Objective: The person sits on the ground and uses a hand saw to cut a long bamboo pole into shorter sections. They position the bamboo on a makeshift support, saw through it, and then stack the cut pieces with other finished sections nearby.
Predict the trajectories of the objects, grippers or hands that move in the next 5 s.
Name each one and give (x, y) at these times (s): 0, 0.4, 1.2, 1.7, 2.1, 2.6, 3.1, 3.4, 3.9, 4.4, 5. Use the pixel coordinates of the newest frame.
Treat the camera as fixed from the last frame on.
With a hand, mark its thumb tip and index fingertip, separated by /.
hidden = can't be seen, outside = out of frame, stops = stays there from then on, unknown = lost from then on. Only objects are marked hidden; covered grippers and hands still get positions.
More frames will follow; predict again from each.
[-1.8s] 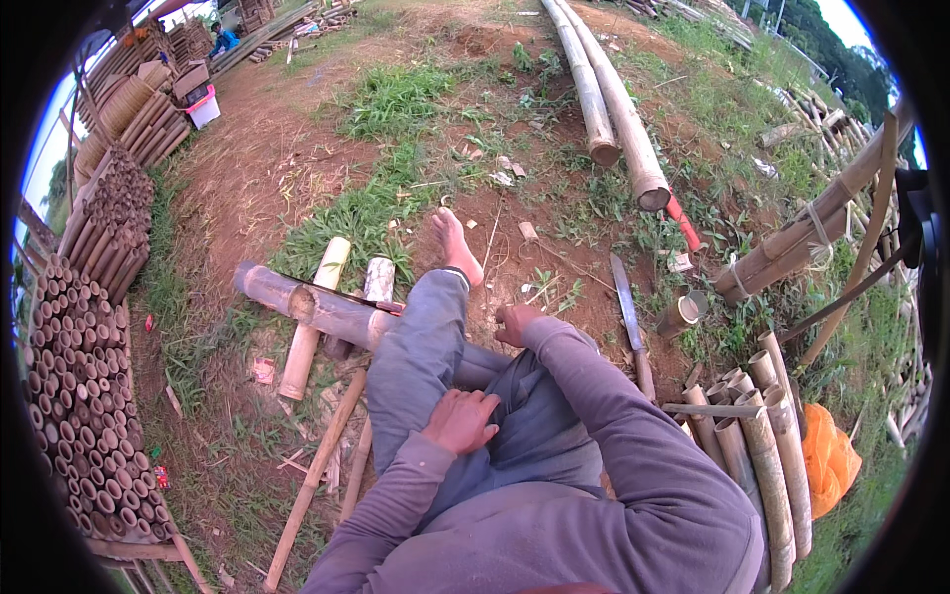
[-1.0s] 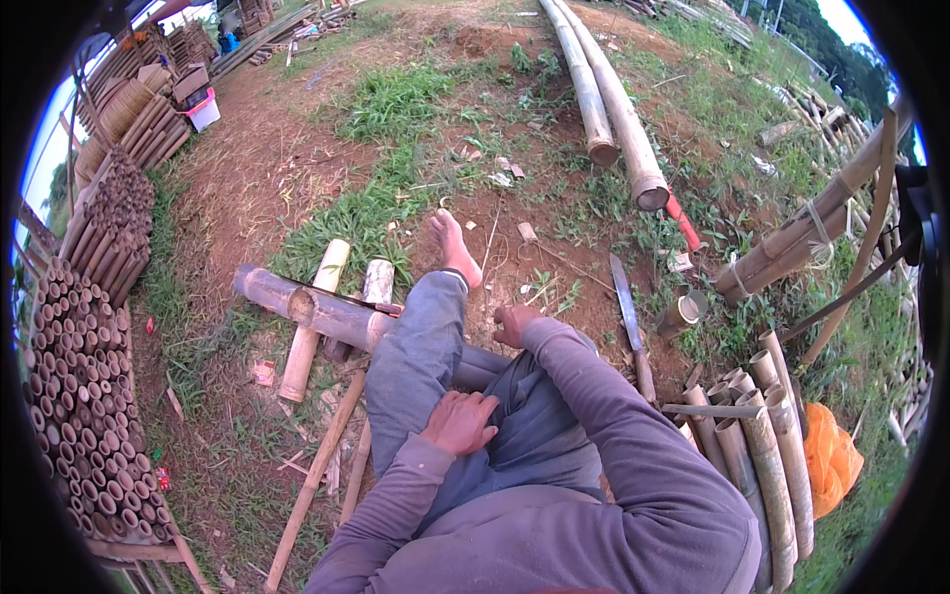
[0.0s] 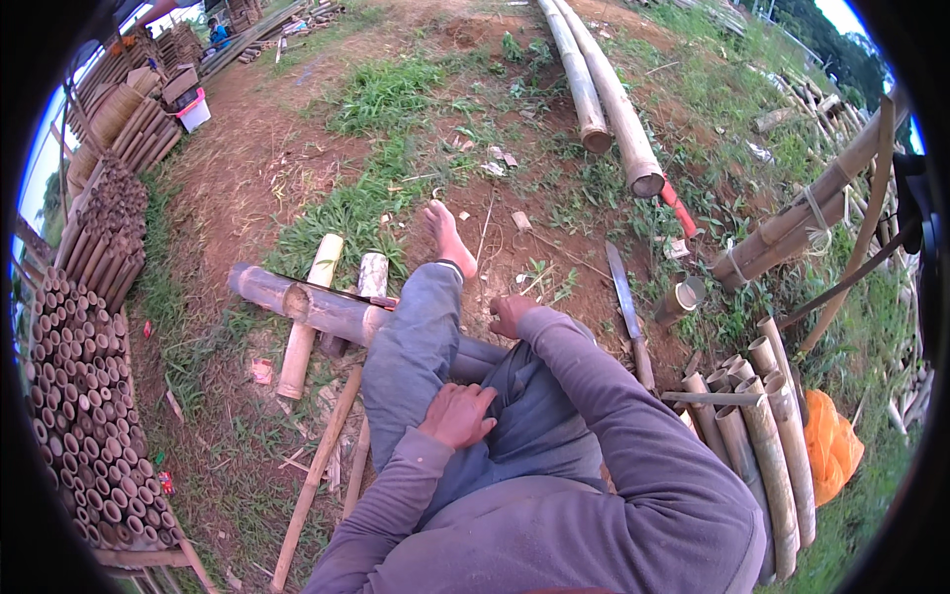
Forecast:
long pale greenish bamboo pole: (570, 55) (570, 55) (570, 55) (570, 55) (570, 55) (570, 55) (570, 55) (570, 55) (552, 56) (542, 61) (498, 42)
left hand: (492, 423)/(491, 394) (491, 421)/(490, 393) (490, 408)/(492, 390) (332, 417)/(314, 403) (218, 410)/(205, 393) (278, 400)/(267, 376) (301, 392)/(293, 379) (290, 420)/(282, 410) (282, 435)/(273, 427) (276, 441)/(267, 433) (282, 387)/(274, 378)
right hand: (494, 328)/(497, 314) (492, 326)/(496, 313) (496, 328)/(494, 323) (480, 336)/(483, 335) (481, 345)/(479, 335) (480, 268)/(486, 258) (590, 160)/(618, 169) (605, 135)/(636, 154) (599, 131)/(625, 147) (560, 136)/(592, 134) (504, 126)/(512, 141)

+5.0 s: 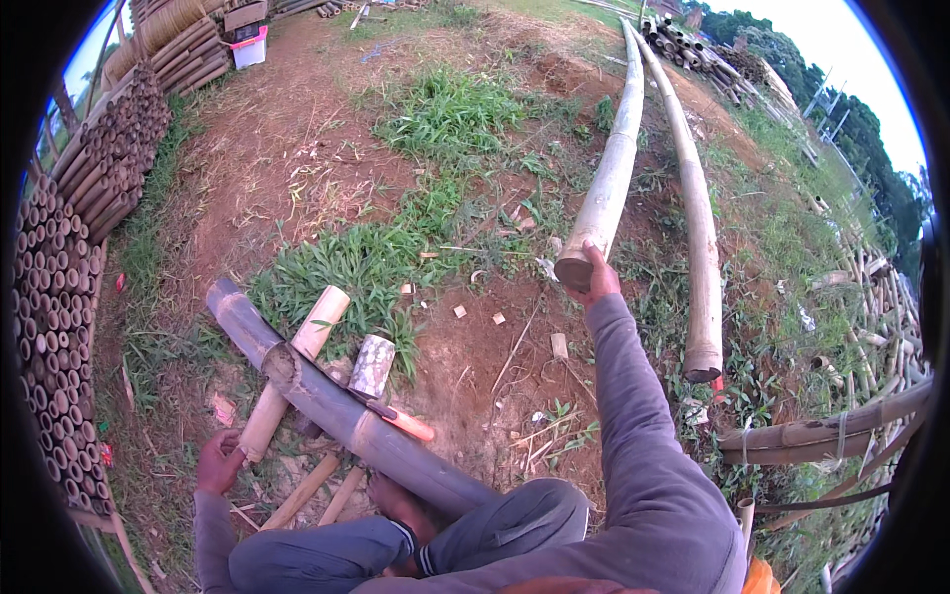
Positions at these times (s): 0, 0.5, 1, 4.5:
long pale greenish bamboo pole: (625, 134) (648, 181) (623, 188) (623, 188)
left hand: (244, 452)/(237, 436) (242, 452)/(233, 435) (235, 483)/(235, 476) unknown
right hand: (589, 242)/(585, 253) (554, 355)/(568, 356) (491, 519)/(509, 487) unknown

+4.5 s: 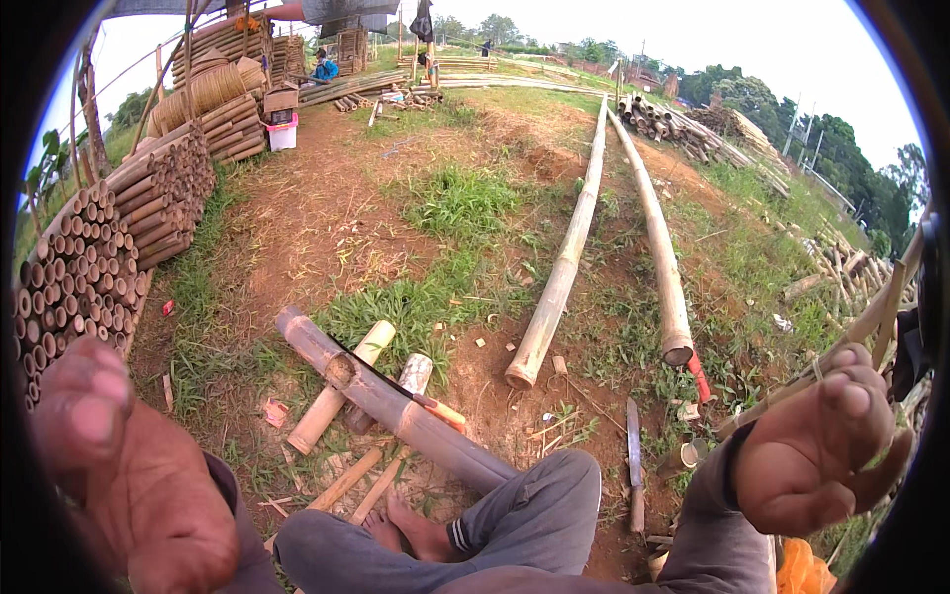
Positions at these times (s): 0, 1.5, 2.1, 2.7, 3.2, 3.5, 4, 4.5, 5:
left hand: (201, 498)/(107, 366) (330, 470)/(324, 445) (324, 464)/(320, 440) stops
right hand: (802, 443)/(850, 363) (488, 481)/(490, 465) stops

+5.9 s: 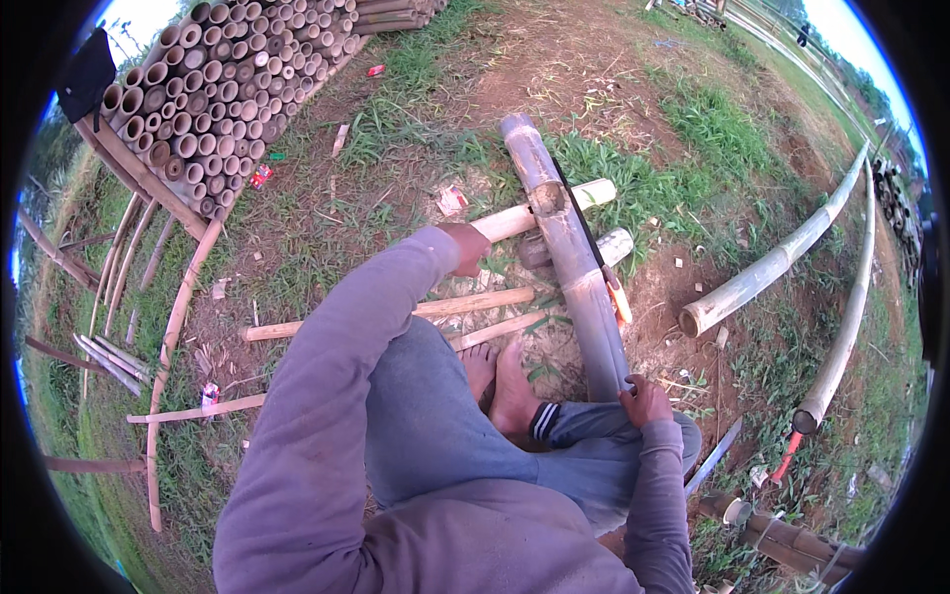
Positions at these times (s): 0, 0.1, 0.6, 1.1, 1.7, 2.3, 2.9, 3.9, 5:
short mottled bamboo section: (613, 247) (613, 247) (613, 247) (613, 247) (648, 256) (649, 506) (636, 524) (691, 326) (574, 233)
left hand: (474, 275)/(485, 254) (473, 275)/(486, 255) (471, 281)/(481, 259) (516, 259)/(526, 234) (512, 250)/(520, 228) (618, 295)/(647, 282) (561, 316)/(587, 297) (494, 371)/(493, 358) (479, 362)/(476, 350)
right hand: (619, 394)/(630, 380) (619, 395)/(629, 380) (617, 379)/(628, 367) (621, 271)/(628, 266) (648, 267)/(654, 273) (660, 511)/(645, 506) (638, 540)/(633, 539) (685, 345)/(710, 330) (567, 259)/(606, 221)

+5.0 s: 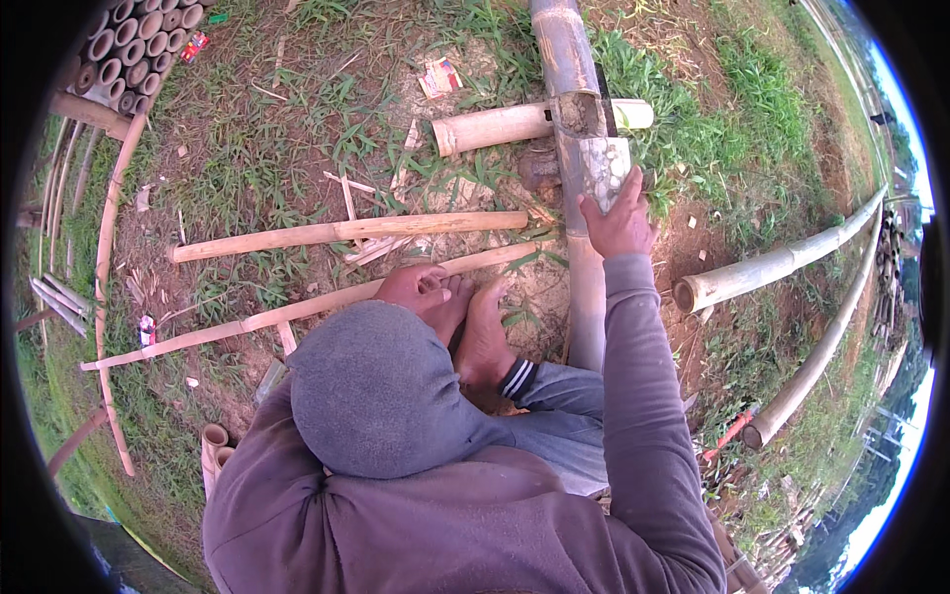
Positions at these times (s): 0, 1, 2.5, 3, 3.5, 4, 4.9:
short mottled bamboo section: (606, 175) (616, 177) (707, 174) (553, 245) (437, 208) (408, 197) (368, 150)
machete with wooden handle: (662, 428) (662, 428) (662, 428) (662, 428) (662, 428) (638, 434) (706, 222)
left hand: (448, 298)/(444, 276) (447, 288)/(443, 267) (456, 202)/(466, 203) (501, 257)/(502, 207) (437, 218)/(422, 162) (405, 214)/(370, 163) (365, 157)/(340, 129)
right hand: (585, 199)/(645, 168) (608, 199)/(670, 170) (702, 215)/(678, 187) (524, 282)/(549, 254) (677, 392)/(686, 388) (598, 446)/(603, 453) (665, 312)/(666, 295)

